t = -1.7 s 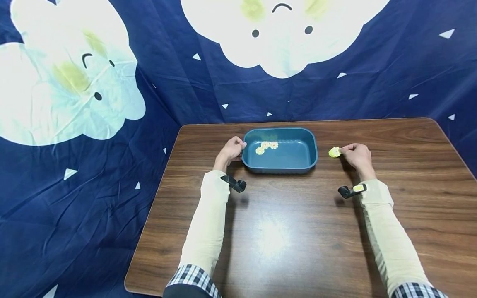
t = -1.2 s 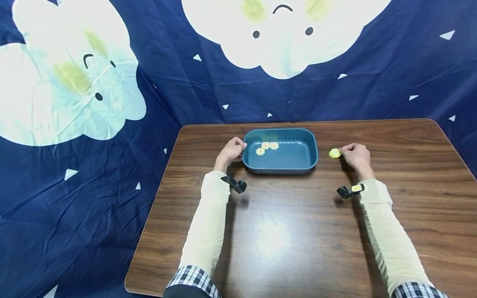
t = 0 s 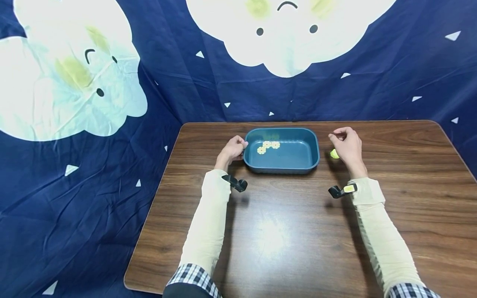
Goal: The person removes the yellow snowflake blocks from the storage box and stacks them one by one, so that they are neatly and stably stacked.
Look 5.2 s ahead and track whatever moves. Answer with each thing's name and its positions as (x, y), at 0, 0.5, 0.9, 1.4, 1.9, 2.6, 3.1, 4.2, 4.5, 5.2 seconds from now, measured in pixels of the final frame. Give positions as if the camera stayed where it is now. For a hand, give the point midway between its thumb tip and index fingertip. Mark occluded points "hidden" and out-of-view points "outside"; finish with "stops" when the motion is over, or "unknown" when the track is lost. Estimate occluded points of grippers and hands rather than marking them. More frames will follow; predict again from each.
yellow snowflake block: (276, 145) (276, 145) (276, 145) (276, 145) (276, 145) (278, 149) (278, 150) (294, 140) (304, 140) (324, 140)
right hand: (328, 133) (308, 128) (287, 134) (275, 140) (271, 143) (274, 150) (275, 149) (293, 138) (304, 138) (326, 140)

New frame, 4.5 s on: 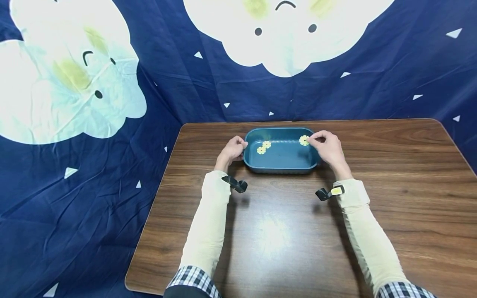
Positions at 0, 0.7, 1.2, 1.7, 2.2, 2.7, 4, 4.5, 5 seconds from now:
yellow snowflake block: (304, 140) (324, 140) (335, 144) (339, 150) stops
right hand: (304, 138) (326, 139) (336, 143) (341, 149) (340, 150) (340, 149) (327, 135) (309, 132) (289, 134)

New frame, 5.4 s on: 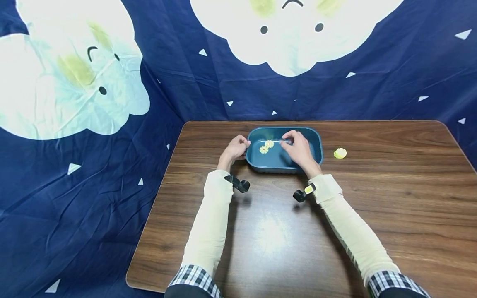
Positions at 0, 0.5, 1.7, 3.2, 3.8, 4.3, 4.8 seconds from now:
yellow snowflake block: (264, 150) (264, 150) (265, 152) (288, 139) (313, 137) (332, 137) (342, 146)
right hand: (276, 140) (266, 144) (260, 151) (286, 137) (313, 135) (331, 136) (343, 146)

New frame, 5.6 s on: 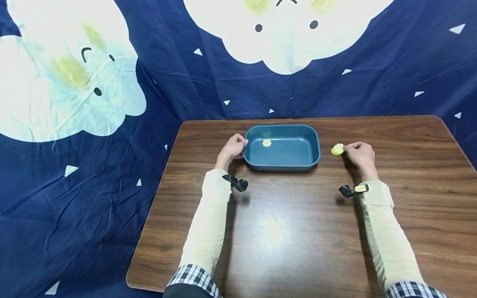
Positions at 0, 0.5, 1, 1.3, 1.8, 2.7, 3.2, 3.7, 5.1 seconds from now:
right hand: (342, 147) (341, 148) (344, 145) (346, 139) (333, 130) (291, 130) (274, 136) (264, 140) (267, 145)

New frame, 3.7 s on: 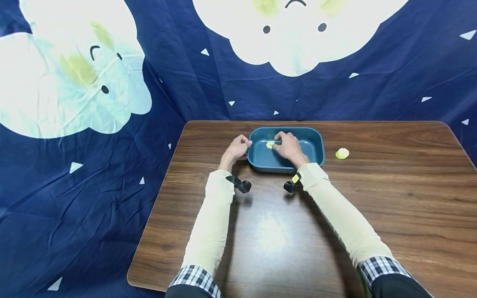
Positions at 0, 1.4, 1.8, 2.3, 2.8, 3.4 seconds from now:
yellow snowflake block: (271, 145) (275, 150) (280, 145) (299, 139) (326, 139) (344, 146)
right hand: (269, 142) (272, 147) (277, 142) (299, 137) (325, 137) (344, 145)

